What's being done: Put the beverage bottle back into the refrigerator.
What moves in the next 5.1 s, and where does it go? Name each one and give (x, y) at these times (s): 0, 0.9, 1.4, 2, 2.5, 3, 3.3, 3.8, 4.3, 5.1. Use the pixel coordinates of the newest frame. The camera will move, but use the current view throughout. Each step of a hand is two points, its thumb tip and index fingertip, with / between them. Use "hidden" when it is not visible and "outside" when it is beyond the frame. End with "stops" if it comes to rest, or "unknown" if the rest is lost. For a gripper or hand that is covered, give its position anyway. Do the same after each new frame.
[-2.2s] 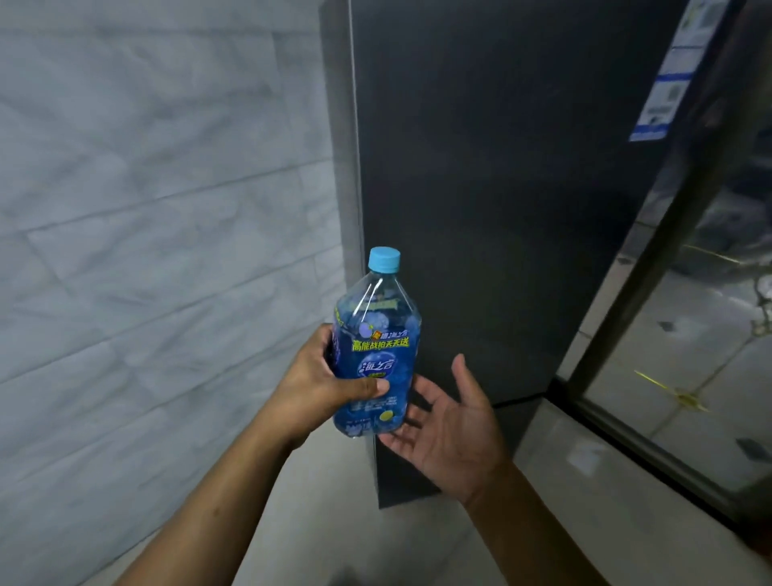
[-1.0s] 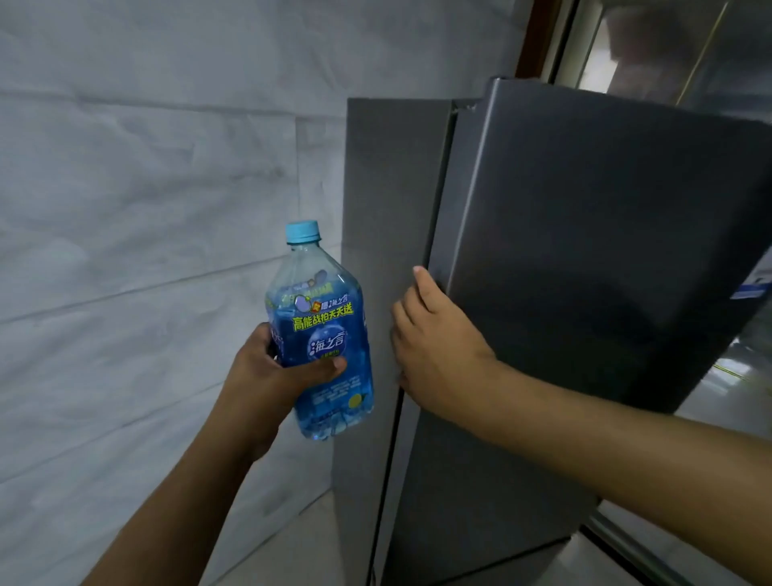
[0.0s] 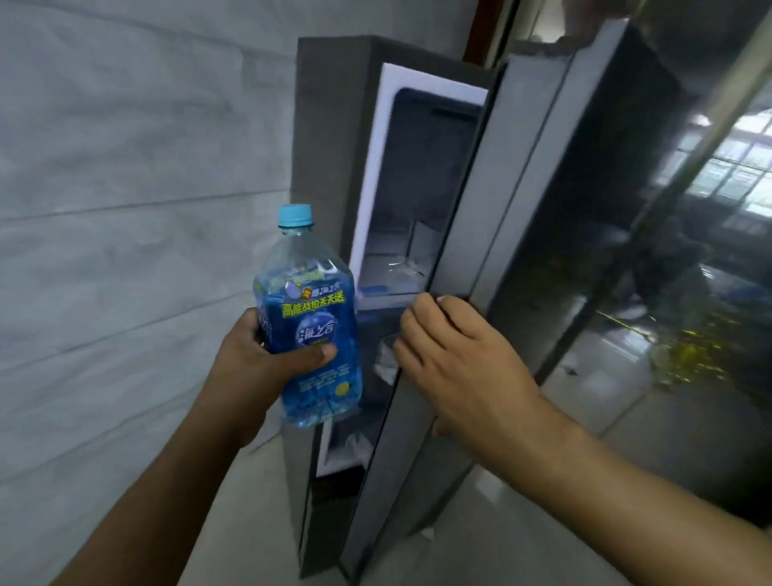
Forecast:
blue plastic beverage bottle: (308, 321) (423, 371) (425, 333) (463, 309) (427, 249) (432, 236) (434, 230) (455, 227) (489, 222) (489, 222)
dark grey refrigerator door: (525, 302) (770, 444) (733, 408) (754, 383) (722, 342) (750, 346) (737, 332) (744, 331) (725, 350) (754, 389)
left hand: (329, 357)/(305, 313) (576, 505)/(500, 396) (492, 378)/(469, 328) (518, 326)/(493, 292) (489, 261)/(473, 239) (481, 242)/(473, 227) (474, 236)/(454, 224) unknown
right hand: (439, 392)/(414, 324) outside (719, 378)/outside (648, 285)/(684, 260) (641, 276)/(666, 259) (651, 277)/(691, 269) (646, 280)/(697, 272) (644, 284)/(700, 275) (644, 285)/(682, 261) outside

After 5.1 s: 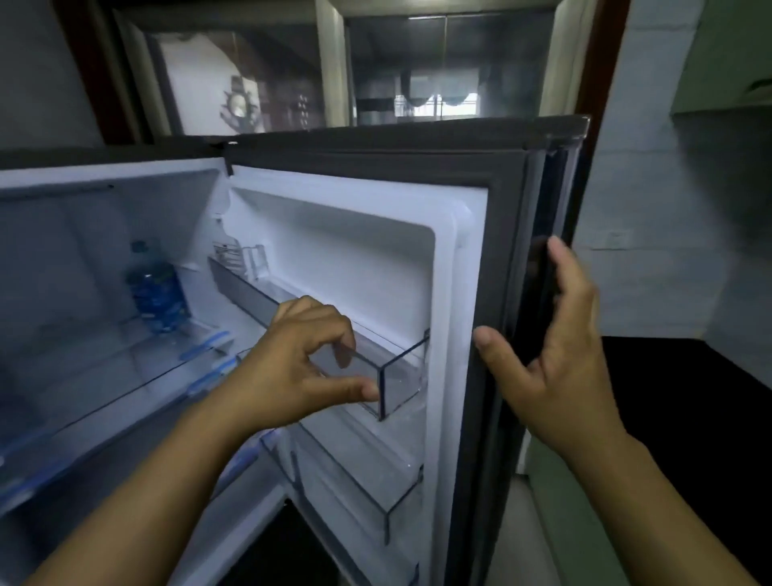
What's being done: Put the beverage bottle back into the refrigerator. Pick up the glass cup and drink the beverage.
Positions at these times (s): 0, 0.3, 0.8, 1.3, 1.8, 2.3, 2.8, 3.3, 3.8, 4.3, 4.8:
dark grey refrigerator door: (362, 350) (327, 379) (13, 433) outside outside outside outside hidden hidden hidden hidden
left hand: (380, 389)/(348, 366) (223, 432)/(234, 352) outside outside outside outside/(16, 572) outside unknown
right hand: (484, 324)/(552, 241) (334, 408)/(425, 278) outside outside outside outside/(164, 558) outside unknown

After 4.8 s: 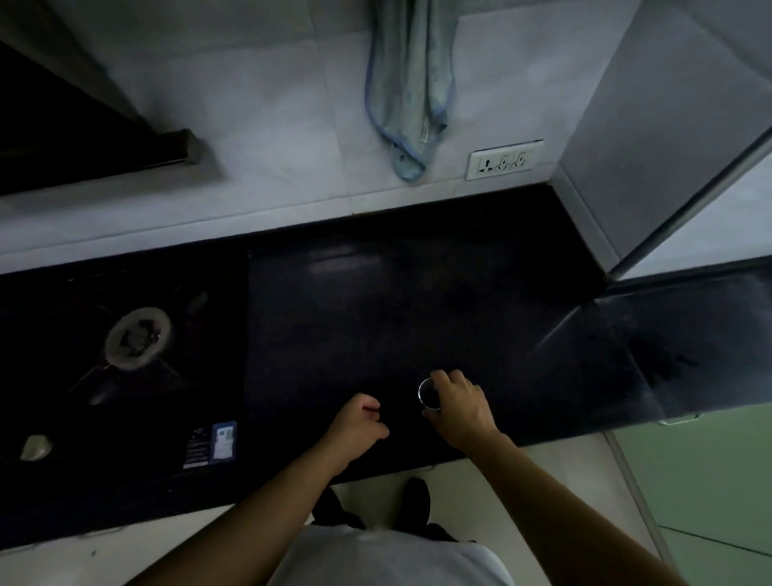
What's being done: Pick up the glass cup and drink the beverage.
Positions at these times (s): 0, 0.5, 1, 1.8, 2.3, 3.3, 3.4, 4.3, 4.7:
small clear glass cup: (432, 394) (409, 405) (327, 425) outside outside outside outside outside outside
left hand: (387, 431)/(381, 405) (395, 424)/(402, 405) (324, 452)/(321, 423) outside outside outside outside outside outside
right hand: (423, 412)/(431, 374) (400, 422)/(406, 380) (317, 452)/(313, 399) outside outside outside outside outside outside

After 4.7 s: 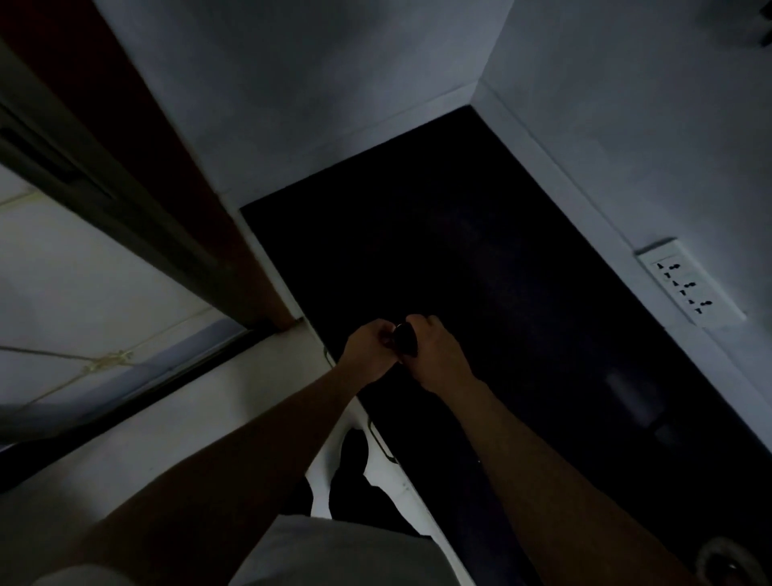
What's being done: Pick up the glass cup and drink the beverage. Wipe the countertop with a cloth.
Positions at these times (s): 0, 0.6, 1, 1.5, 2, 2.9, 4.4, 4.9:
left hand: (400, 348)/(394, 332) (376, 344)/(378, 313) (427, 461)/(454, 425) outside outside outside unknown
right hand: (393, 347)/(407, 329) (454, 392)/(465, 364) (505, 582)/(542, 548) outside outside outside unknown

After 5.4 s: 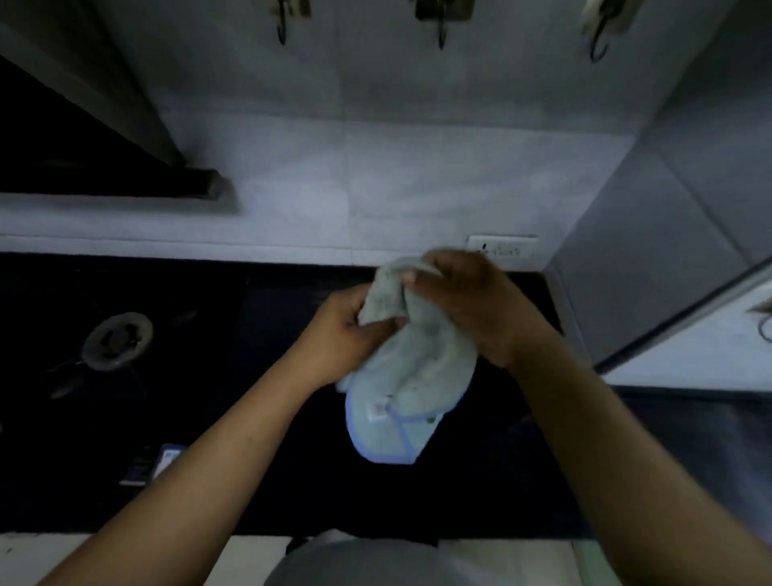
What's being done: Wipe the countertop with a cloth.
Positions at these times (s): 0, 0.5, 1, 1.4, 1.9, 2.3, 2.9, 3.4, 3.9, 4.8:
light blue-green cloth: (404, 362) (423, 466) (405, 452) (307, 356) (595, 469) (313, 428) (313, 447) (316, 438) (349, 472) (389, 271)
left hand: (403, 319)/(402, 313) (319, 474)/(289, 428) (269, 459)/(244, 437) (261, 455)/(241, 434) (260, 459)/(239, 435) (260, 461)/(239, 435) (260, 462)/(239, 434) (261, 460)/(242, 434) (317, 446)/(313, 423) (345, 154)/(332, 154)
right hand: (404, 280)/(411, 296) (442, 465)/(449, 489) (374, 512)/(380, 459) (308, 389)/(305, 362) (533, 472)/(571, 471) (342, 438)/(326, 420) (339, 459)/(321, 439) (288, 524)/(294, 456) (353, 492)/(348, 472) (482, 147)/(485, 167)

